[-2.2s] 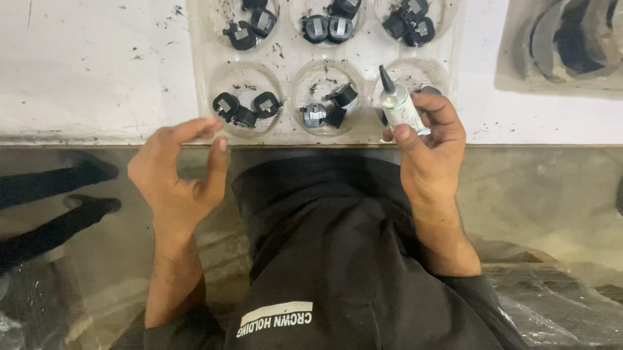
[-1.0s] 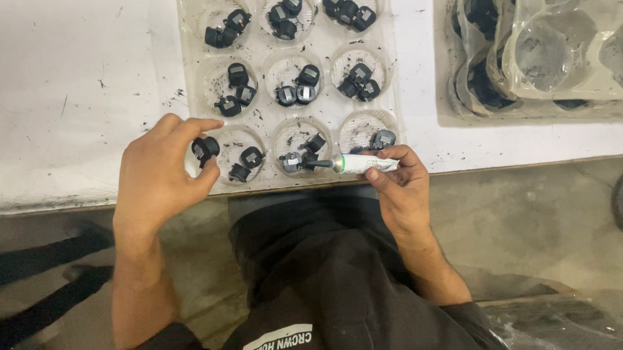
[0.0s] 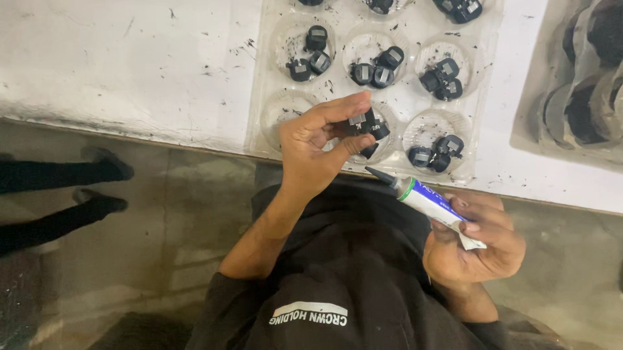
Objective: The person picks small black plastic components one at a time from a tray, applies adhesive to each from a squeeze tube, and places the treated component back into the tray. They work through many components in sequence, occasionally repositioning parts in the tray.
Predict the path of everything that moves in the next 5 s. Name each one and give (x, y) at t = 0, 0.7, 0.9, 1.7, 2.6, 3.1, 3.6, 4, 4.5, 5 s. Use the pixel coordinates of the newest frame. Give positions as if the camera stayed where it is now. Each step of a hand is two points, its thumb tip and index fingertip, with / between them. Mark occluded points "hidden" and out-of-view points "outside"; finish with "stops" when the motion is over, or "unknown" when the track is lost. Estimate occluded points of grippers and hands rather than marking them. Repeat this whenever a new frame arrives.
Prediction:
white and blue adhesive tube: (428, 202) (451, 201) (446, 196) (443, 187) (463, 187) (448, 181) (439, 183) (474, 179) (450, 174) (455, 175)
small black plastic component: (361, 122) (379, 145) (379, 143) (379, 135) (388, 140) (387, 144) (378, 143) (339, 116) (276, 103) (277, 101)
left hand: (371, 139)/(362, 107) (377, 161)/(379, 125) (377, 159)/(378, 125) (381, 156)/(384, 114) (385, 157)/(391, 129) (376, 156)/(395, 132) (358, 150)/(386, 134) (338, 134)/(338, 103) (273, 113)/(274, 94) (286, 136)/(272, 110)
right hand: (441, 217)/(477, 224) (457, 210)/(493, 231) (452, 203)/(484, 224) (440, 213)/(475, 217) (471, 191)/(499, 218) (449, 189)/(483, 210) (435, 203)/(473, 215) (474, 189)/(511, 204) (456, 185)/(493, 194) (460, 187)/(497, 195)

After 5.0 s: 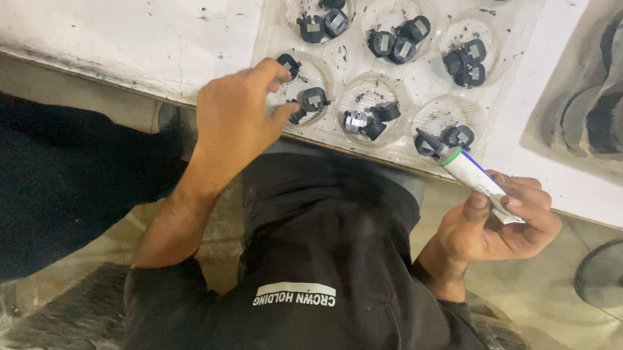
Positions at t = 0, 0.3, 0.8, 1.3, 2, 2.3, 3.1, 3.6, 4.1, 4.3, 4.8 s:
white and blue adhesive tube: (474, 176) (468, 177) (469, 172) (458, 201) (444, 198) (444, 201) (469, 201) (455, 194) (448, 188) (481, 188) (463, 182)
small black plastic component: (296, 114) (293, 112) (325, 114) (369, 142) (383, 135) (386, 135) (392, 140) (397, 148) (388, 144) (335, 109) (287, 106)
left hand: (294, 108)/(282, 77) (300, 117)/(288, 96) (329, 128)/(322, 96) (380, 155)/(365, 119) (383, 156)/(390, 110) (384, 158)/(392, 109) (391, 161)/(399, 117) (389, 163)/(403, 129) (371, 151)/(397, 133) (337, 121)/(332, 85) (303, 116)/(275, 92)
right hand: (479, 189)/(514, 202) (480, 192)/(512, 202) (477, 188)/(502, 184) (465, 217)/(504, 229) (439, 237)/(481, 236) (432, 231)/(477, 238) (469, 220)/(500, 238) (460, 201)/(488, 229) (446, 213)/(479, 221) (479, 194)/(512, 217) (471, 197)/(503, 212)

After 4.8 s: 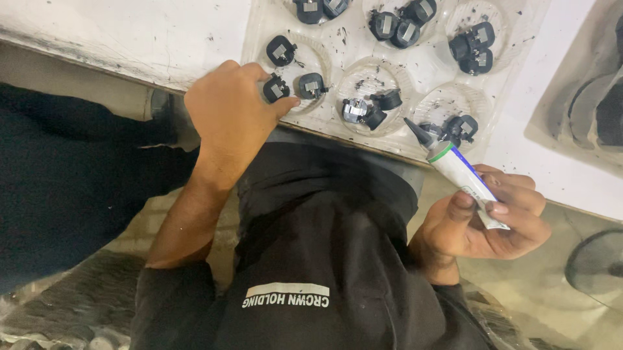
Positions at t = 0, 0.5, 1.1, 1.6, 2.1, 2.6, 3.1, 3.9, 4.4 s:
white and blue adhesive tube: (460, 175) (484, 169) (457, 193) (445, 195) (445, 194) (451, 194) (455, 189) (444, 186) (476, 189)
small black plastic component: (311, 86) (322, 74) (366, 122) (376, 127) (379, 124) (380, 125) (393, 141) (379, 140) (307, 72)
left hand: (294, 102)/(263, 76) (318, 93)/(314, 62) (377, 140)/(377, 95) (377, 150)/(386, 97) (382, 149)/(389, 95) (385, 151)/(392, 97) (387, 160)/(405, 121) (357, 141)/(391, 129) (316, 84)/(310, 51)
right hand: (469, 191)/(502, 207) (499, 183)/(526, 177) (465, 209)/(505, 224) (450, 209)/(482, 232) (452, 222)/(479, 233) (446, 226)/(485, 233) (462, 197)/(488, 229) (426, 228)/(471, 228) (482, 205)/(517, 226)

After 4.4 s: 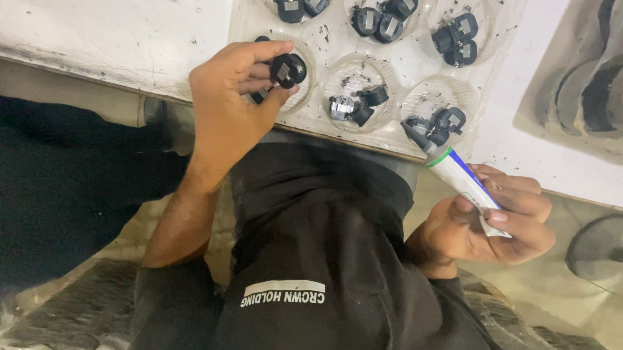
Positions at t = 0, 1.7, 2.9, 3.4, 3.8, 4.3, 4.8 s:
white and blue adhesive tube: (459, 180) (420, 143) (419, 141) (422, 151) (432, 163) (421, 152) (421, 156)
clear plastic tray of black components: hidden hidden (2, 24) outside outside outside outside
right hand: (464, 196)/(501, 215) (430, 155)/(461, 162) (429, 152)/(463, 160) (432, 162)/(466, 170) (441, 174)/(473, 182) (429, 162)/(458, 170) (431, 165)/(460, 173)

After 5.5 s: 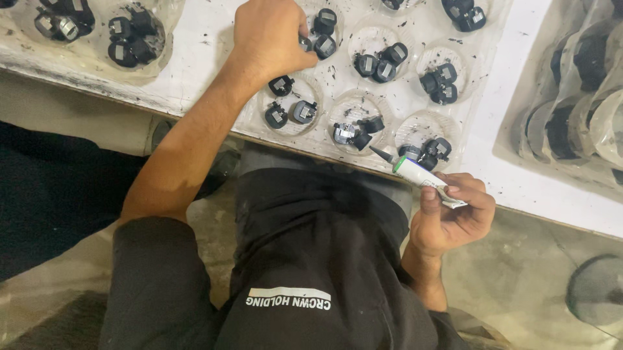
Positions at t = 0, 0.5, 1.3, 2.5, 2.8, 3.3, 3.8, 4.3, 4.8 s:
white and blue adhesive tube: (422, 177) (440, 159) (419, 165) (425, 192) (419, 187) (420, 187) (418, 183) (425, 180) (425, 179)
small black plastic component: (305, 44) (302, 89) (312, 112) (354, 133) (355, 133) (358, 132) (358, 129) (372, 145) (369, 143)
left hand: (313, 52)/(299, 32) (303, 101)/(298, 62) (319, 130)/(316, 81) (355, 151)/(358, 109) (357, 153)/(360, 109) (361, 155)/(365, 110) (362, 150)/(367, 109) (365, 156)/(379, 135) (358, 149)/(376, 133)
right hand: (430, 186)/(455, 193) (451, 172)/(470, 170) (431, 176)/(451, 174) (428, 200)/(462, 217) (421, 191)/(454, 211) (426, 185)/(449, 212) (411, 208)/(442, 213) (430, 178)/(456, 205) (427, 176)/(450, 203)

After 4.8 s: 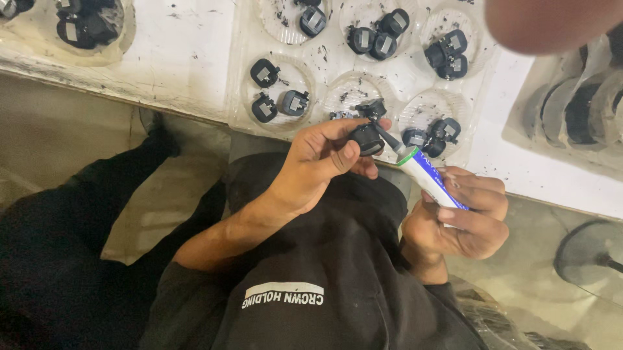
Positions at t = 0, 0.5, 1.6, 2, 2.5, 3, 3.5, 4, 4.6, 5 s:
white and blue adhesive tube: (427, 179) (440, 178) (474, 115) (470, 132) (490, 114) (516, 160) (441, 152) (424, 176) (416, 170) (416, 169)
small black plastic component: (366, 140) (350, 109) outside outside stops
small black plastic component: (312, 21) (312, 21) (312, 21) (312, 21) (312, 21) (330, 11) (315, 86) (352, 120) (357, 119) (358, 116)
left hand: (353, 146)/(374, 125) (341, 122)/(347, 89) (293, 29)/outside (298, 20)/outside (310, 17)/outside (318, 17)/outside (327, 97)/(301, 68) (351, 139)/(356, 95) (355, 139)/(367, 90) (357, 137)/(367, 89)
right hand: (429, 175)/(454, 206) (444, 177)/(474, 205) (481, 127)/(496, 128) (476, 140)/(491, 143) (495, 128)/(510, 131) (522, 178)/(541, 189) (447, 174)/(475, 177) (427, 187)/(457, 203) (420, 168)/(443, 193) (419, 167)/(439, 194)

